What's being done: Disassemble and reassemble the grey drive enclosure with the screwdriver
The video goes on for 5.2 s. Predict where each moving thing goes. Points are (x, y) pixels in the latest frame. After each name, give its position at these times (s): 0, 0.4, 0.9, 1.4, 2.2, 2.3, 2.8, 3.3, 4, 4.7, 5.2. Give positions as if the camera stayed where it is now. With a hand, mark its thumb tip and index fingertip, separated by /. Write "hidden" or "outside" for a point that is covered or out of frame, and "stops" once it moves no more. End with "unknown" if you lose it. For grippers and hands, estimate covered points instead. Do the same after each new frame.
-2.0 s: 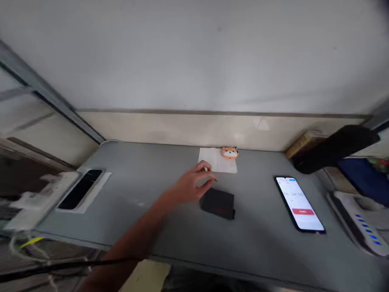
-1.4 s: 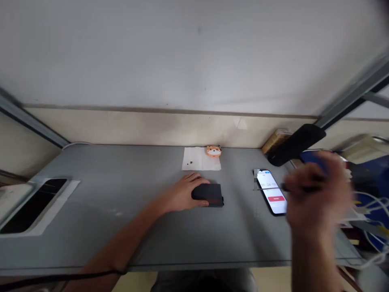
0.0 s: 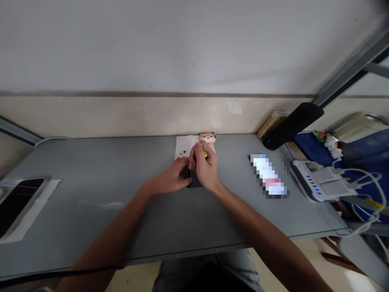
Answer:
black and yellow screwdriver: (201, 157) (214, 148) (225, 146) (225, 151) (214, 159) (213, 162) (213, 163) (207, 164) (218, 157) (224, 157) (227, 160)
grey enclosure lid: (196, 178) (209, 175) (220, 175) (219, 173) (223, 172) stops
left hand: (189, 177)/(195, 169) (186, 174)/(197, 165) (181, 169)/(191, 164) (183, 165)/(190, 164) (196, 185)/(203, 160) (196, 185)/(202, 159) (188, 174)/(194, 152) (183, 169)/(188, 163) (192, 177)/(190, 178) (195, 171)/(195, 174) (197, 174)/(198, 177)
right hand: (198, 138)/(197, 157) (212, 131)/(209, 149) (224, 126)/(223, 144) (231, 128)/(227, 145) (212, 140)/(216, 159) (210, 141)/(215, 160) (211, 141)/(214, 159) (206, 144)/(209, 162) (224, 135)/(225, 153) (235, 131)/(232, 150) (235, 137)/(234, 154)

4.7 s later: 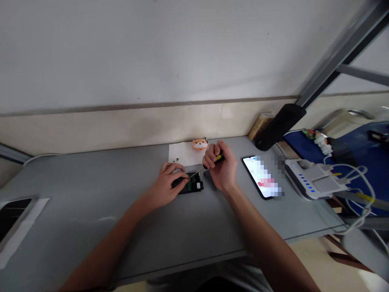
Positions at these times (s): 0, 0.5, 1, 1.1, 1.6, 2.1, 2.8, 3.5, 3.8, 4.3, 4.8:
black and yellow screwdriver: (211, 163) (215, 166) (212, 167) (214, 166) (212, 166) (214, 167) (220, 165) (225, 162) (251, 155) (247, 156) (247, 155)
left hand: (187, 179)/(188, 182) (189, 182)/(191, 185) (190, 183)/(190, 188) (191, 183)/(190, 188) (192, 184)/(191, 189) (191, 183)/(192, 188) (191, 181)/(192, 185) (188, 179)/(190, 183) (186, 154)/(187, 160) (197, 153)/(195, 158) (197, 166)/(197, 159)
right hand: (219, 137)/(220, 155) (220, 143)/(222, 159) (217, 145)/(219, 161) (218, 144)/(221, 160) (216, 145)/(218, 161) (219, 145)/(223, 162) (226, 146)/(230, 164) (232, 144)/(237, 159) (261, 140)/(262, 153) (257, 141)/(259, 152) (256, 137)/(256, 149)

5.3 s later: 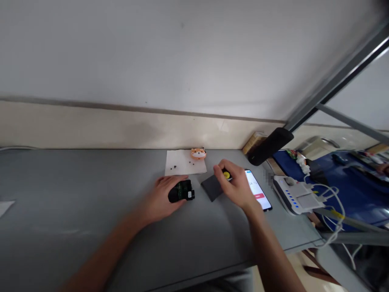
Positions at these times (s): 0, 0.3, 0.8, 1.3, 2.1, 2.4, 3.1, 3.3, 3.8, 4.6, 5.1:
black and yellow screwdriver: (227, 175) (226, 194) (216, 185) (224, 183) (214, 185) (215, 183) stops
grey enclosure lid: (213, 187) (214, 187) (206, 183) (209, 184) (201, 186) stops
green circuit board: (185, 190) (190, 189) (200, 217) (199, 214) stops
left hand: (180, 195)/(187, 179) (187, 196)/(192, 180) (203, 229)/(200, 218) (183, 194)/(191, 190) (164, 181)/(170, 182) (164, 180)/(170, 181) (162, 181)/(170, 181) (162, 183)/(167, 188) (163, 184)/(166, 189) stops
right hand: (213, 168)/(217, 180) (216, 201)/(209, 185) (204, 191)/(201, 176) (212, 177)/(210, 173) (205, 179)/(202, 178) (206, 177)/(203, 178) (207, 175)/(205, 177) (207, 176)/(205, 177) (208, 175)/(206, 177) (209, 175)/(206, 177) (205, 178)/(205, 176)

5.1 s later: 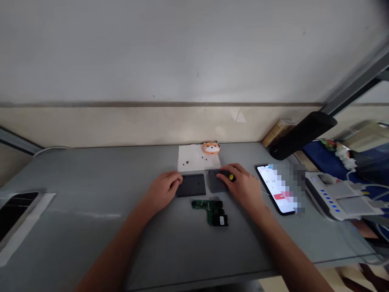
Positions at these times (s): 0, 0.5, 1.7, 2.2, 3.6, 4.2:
black and yellow screwdriver: (234, 178) (234, 178) (233, 177) (227, 181) (233, 178) (244, 220)
left hand: (176, 180)/(178, 186) (173, 170)/(179, 169) (178, 176)/(183, 177) (177, 176)/(182, 178) (177, 175)/(182, 177) (175, 173)/(181, 169)
right hand: (219, 174)/(219, 171) (221, 171)/(221, 172) (221, 172)/(219, 171) (219, 175)/(217, 174) (225, 171)/(222, 172) (227, 202)/(223, 201)

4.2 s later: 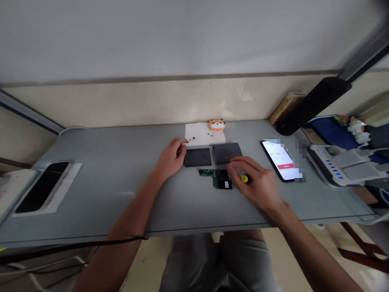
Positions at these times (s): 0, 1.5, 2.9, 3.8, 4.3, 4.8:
black and yellow screwdriver: (247, 179) (239, 150) (239, 169) (224, 146) (220, 158) (217, 156)
green circuit board: (219, 178) (218, 180) (219, 179) (207, 144) (205, 154) (203, 152)
left hand: (183, 146)/(188, 144) (188, 152)/(191, 155) (186, 152)/(190, 153) (179, 152)/(183, 153) (180, 152)/(185, 152) (182, 153)/(186, 152)
right hand: (232, 165)/(228, 165) (229, 144)/(226, 146) (224, 161)/(220, 162) (208, 154)/(209, 146) (208, 160)/(208, 154) (205, 161)/(204, 154)

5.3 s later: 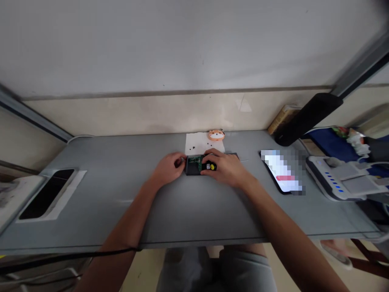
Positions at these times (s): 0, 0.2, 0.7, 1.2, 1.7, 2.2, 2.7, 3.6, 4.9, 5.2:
black and yellow screwdriver: (216, 166) (216, 169) (232, 156) (254, 143) (238, 143) (232, 142) (233, 139) (236, 142) (231, 147) (230, 147)
left hand: (183, 164)/(187, 162) (183, 165)/(187, 163) (182, 162)/(186, 162) (203, 171)/(211, 166) (202, 172)/(207, 161) (202, 172)/(206, 159) (203, 173)/(207, 159) (203, 173)/(207, 161) (199, 162)/(200, 162) (198, 160)/(199, 163)
right hand: (202, 172)/(202, 165) (203, 173)/(203, 167) (217, 149)/(214, 149) (245, 136)/(242, 132) (250, 128)/(238, 136) (237, 131)/(231, 140) (245, 127)/(233, 138) (246, 126)/(236, 142) (239, 130)/(231, 143) (238, 128)/(230, 144)

